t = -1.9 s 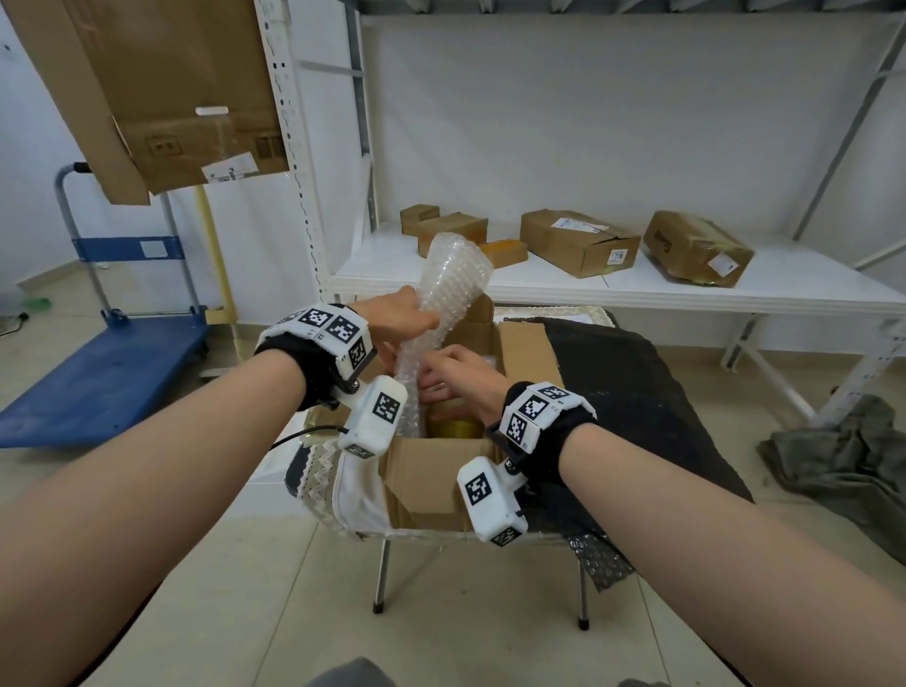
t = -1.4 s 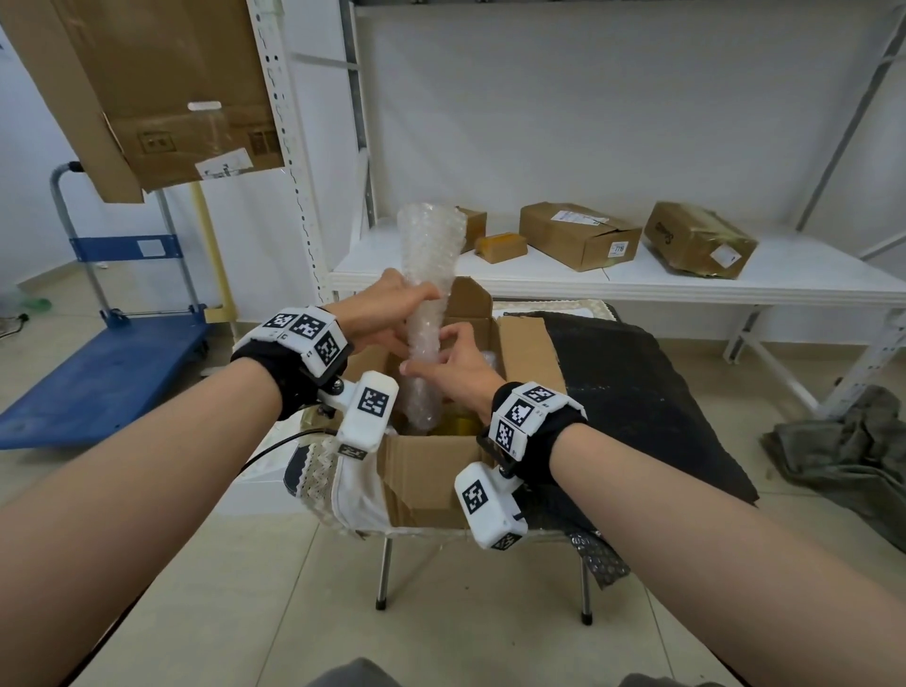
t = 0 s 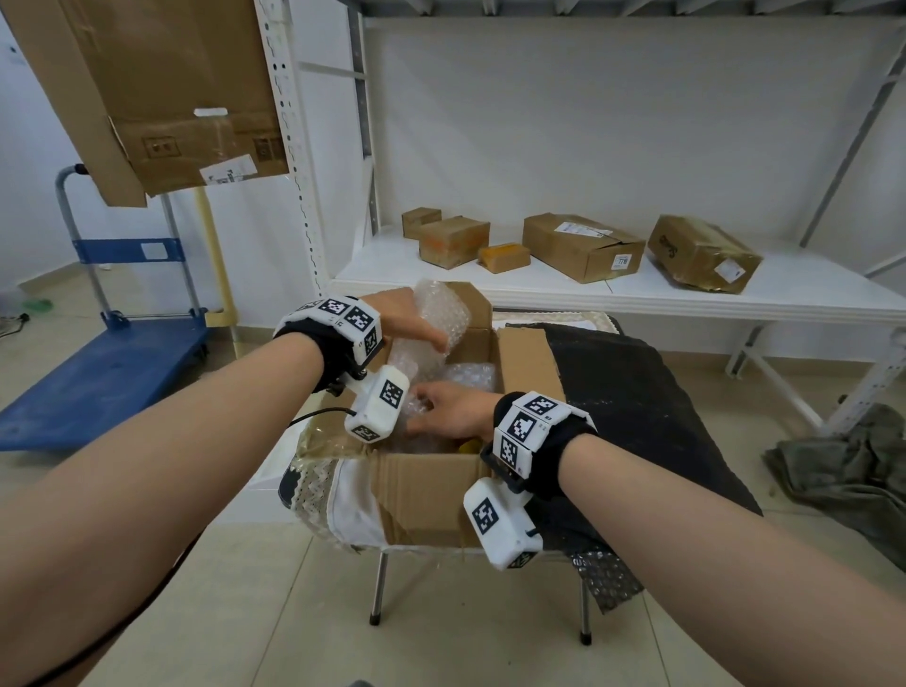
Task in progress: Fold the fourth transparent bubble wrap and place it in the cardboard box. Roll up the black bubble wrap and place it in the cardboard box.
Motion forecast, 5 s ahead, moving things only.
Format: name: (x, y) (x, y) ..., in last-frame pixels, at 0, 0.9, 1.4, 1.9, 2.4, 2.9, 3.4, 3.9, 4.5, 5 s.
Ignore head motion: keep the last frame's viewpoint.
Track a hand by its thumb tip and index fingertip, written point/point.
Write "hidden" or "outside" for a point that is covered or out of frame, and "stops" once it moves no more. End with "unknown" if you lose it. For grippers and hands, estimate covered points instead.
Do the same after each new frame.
transparent bubble wrap: (419, 357) (417, 378) (418, 380) (413, 393) (409, 392) (416, 389) (413, 385) (435, 391) stops
left hand: (457, 349)/(419, 328) (418, 359)/(422, 331) (418, 367)/(415, 352) (415, 378)/(424, 370) (405, 376)/(425, 373) (409, 396)/(440, 383) (419, 366)/(448, 359) (495, 348)/(505, 346) (612, 487)/(609, 467) (509, 479)/(534, 475)
right hand: (397, 431)/(405, 404) (411, 441)/(422, 423) (418, 441)/(415, 427) (411, 442)/(421, 428) (407, 410)/(403, 419) (409, 437)/(398, 438) (424, 419)/(413, 423) (535, 344)/(529, 351) (653, 445)/(652, 450) (672, 491)/(696, 468)

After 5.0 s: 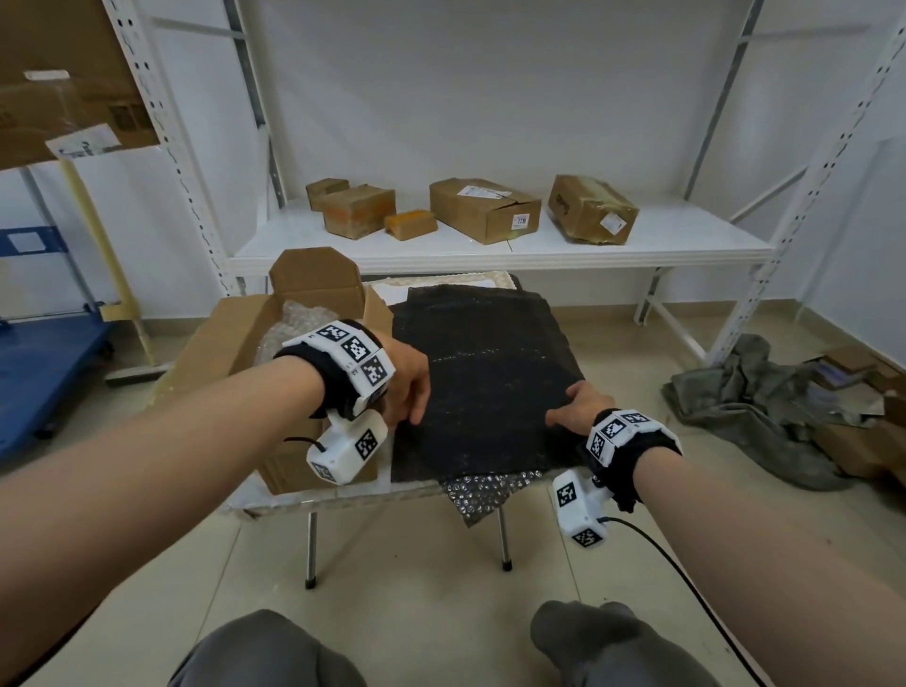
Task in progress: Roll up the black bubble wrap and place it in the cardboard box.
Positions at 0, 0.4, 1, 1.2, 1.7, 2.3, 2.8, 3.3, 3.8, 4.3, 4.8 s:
black bubble wrap sheet: (484, 380) (491, 379) (523, 385) (524, 397) (521, 402) (519, 400) (514, 409) (525, 421) (529, 379) (544, 388) (558, 390)
left hand: (382, 422)/(409, 417) (410, 434)/(426, 416) (476, 416)/(495, 415) (478, 417)/(489, 414) (455, 388)/(421, 365) (447, 408)/(434, 377) (441, 394)/(416, 369) (485, 454)/(473, 410) (484, 391)/(488, 406) (509, 405)/(492, 381) (482, 377)/(452, 380)
right hand: (544, 418)/(567, 397) (578, 402)/(582, 384) (635, 390)/(620, 378) (594, 420)/(599, 403) (595, 404)/(600, 401) (591, 392)/(593, 406) (592, 413)/(602, 429) (602, 411)/(623, 395) (559, 376)/(549, 383) (539, 395)/(547, 395) (561, 393)/(560, 387)

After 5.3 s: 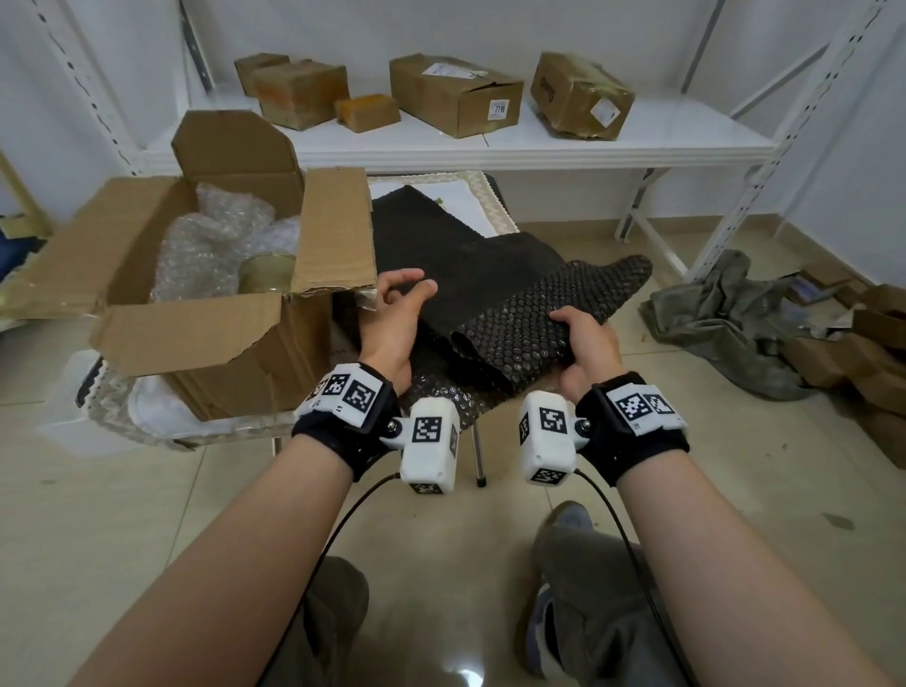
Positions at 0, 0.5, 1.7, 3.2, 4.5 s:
black bubble wrap sheet: (538, 314) (551, 298) (541, 283) (493, 307) (490, 326)
left hand: (438, 282)/(429, 270) (526, 397)/(528, 328) (470, 301)/(466, 298) (411, 276)/(385, 285) (423, 293)/(401, 314)
right hand: (546, 318)/(563, 307) (536, 306)/(556, 299) (554, 283)/(550, 287) (600, 289)/(600, 293) (577, 315)/(592, 324)

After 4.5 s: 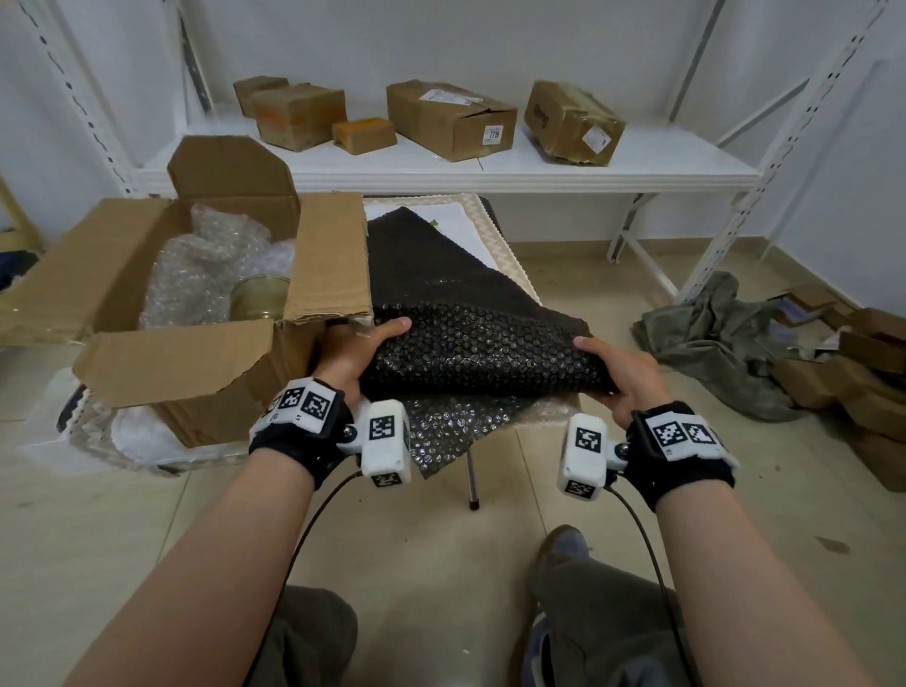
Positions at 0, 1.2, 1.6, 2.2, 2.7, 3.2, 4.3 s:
black bubble wrap sheet: (484, 350) (521, 334) (525, 333) (519, 324) (526, 231) (509, 229) (497, 275)
left hand: (418, 318)/(395, 336) (478, 355)/(476, 333) (491, 330)/(491, 338) (511, 334)/(471, 283) (485, 280)/(474, 256) (452, 274)/(472, 278) (500, 325)/(483, 293)
right hand: (571, 340)/(586, 349) (531, 315)/(526, 312) (532, 330)/(534, 315) (532, 304)/(534, 297) (540, 265)/(549, 245) (511, 292)/(535, 265) (497, 313)/(503, 296)

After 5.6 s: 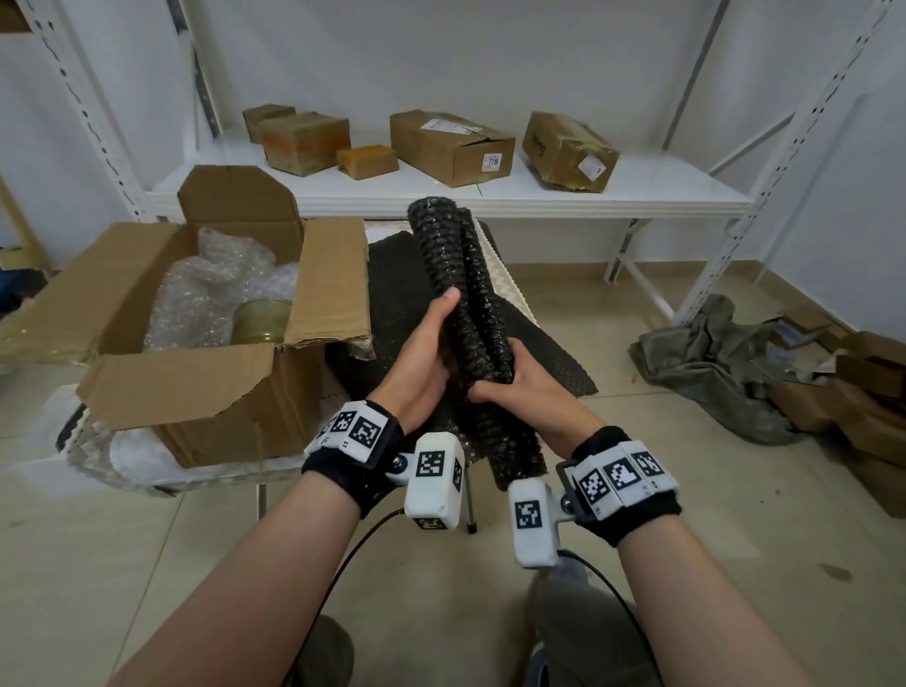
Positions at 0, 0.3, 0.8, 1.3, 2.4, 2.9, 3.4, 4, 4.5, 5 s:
black bubble wrap sheet: (474, 340) (478, 344) (493, 343) (534, 320) (373, 227) (365, 313) (329, 387) (319, 377) (289, 313) (325, 163)
left hand: (457, 295)/(479, 300) (481, 325)/(482, 319) (488, 329)/(489, 325) (507, 343)/(504, 315) (315, 162)/(328, 139) (317, 222)/(310, 153) (234, 224)/(266, 217) (208, 171)/(274, 185) (215, 154)/(243, 151) (230, 346)/(240, 340)
right hand: (467, 390)/(482, 347) (482, 391)/(469, 370) (484, 363)/(477, 355) (559, 304)/(515, 317) (400, 226)/(392, 223) (340, 209)/(356, 198) (354, 246)/(335, 199) (327, 240)/(315, 192) (271, 169)/(259, 214) (352, 46)/(382, 81)

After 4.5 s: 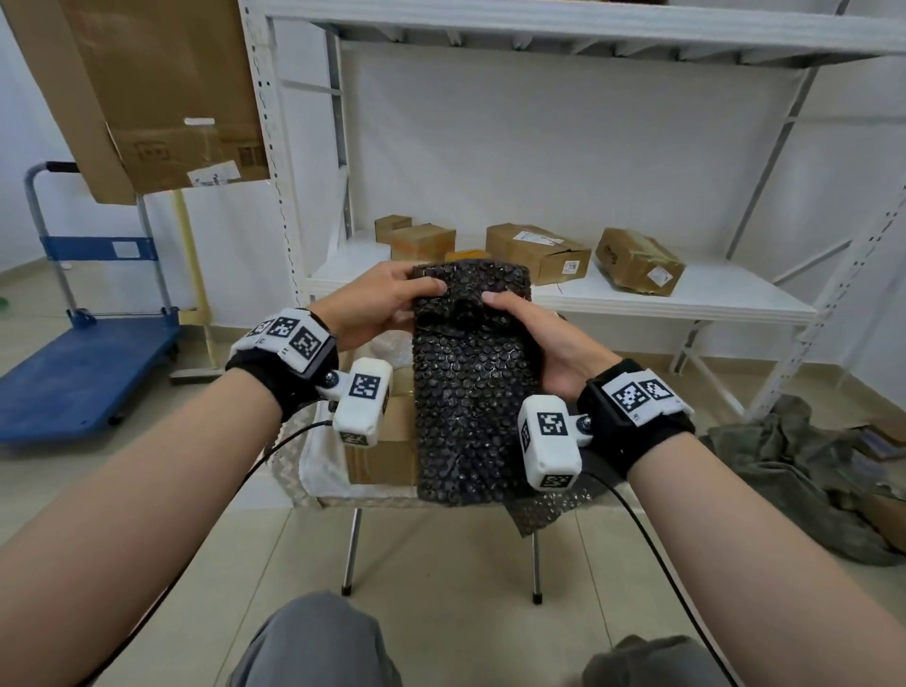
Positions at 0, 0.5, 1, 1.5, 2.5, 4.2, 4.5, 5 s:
black bubble wrap sheet: (473, 380) (497, 290) (442, 305) (431, 337) (443, 354) (438, 367) (439, 371) (441, 374)
left hand: (446, 287)/(458, 285) (420, 397)/(417, 394) (431, 410)/(429, 411) (430, 385)/(428, 387) (415, 351)/(411, 352) unknown
right hand: (483, 300)/(465, 321) (526, 233)/(538, 248) (450, 253)/(451, 255) (416, 297)/(424, 304) (439, 318)/(449, 318) (434, 322)/(404, 305) (433, 342)/(413, 326) (447, 333)/(429, 326)

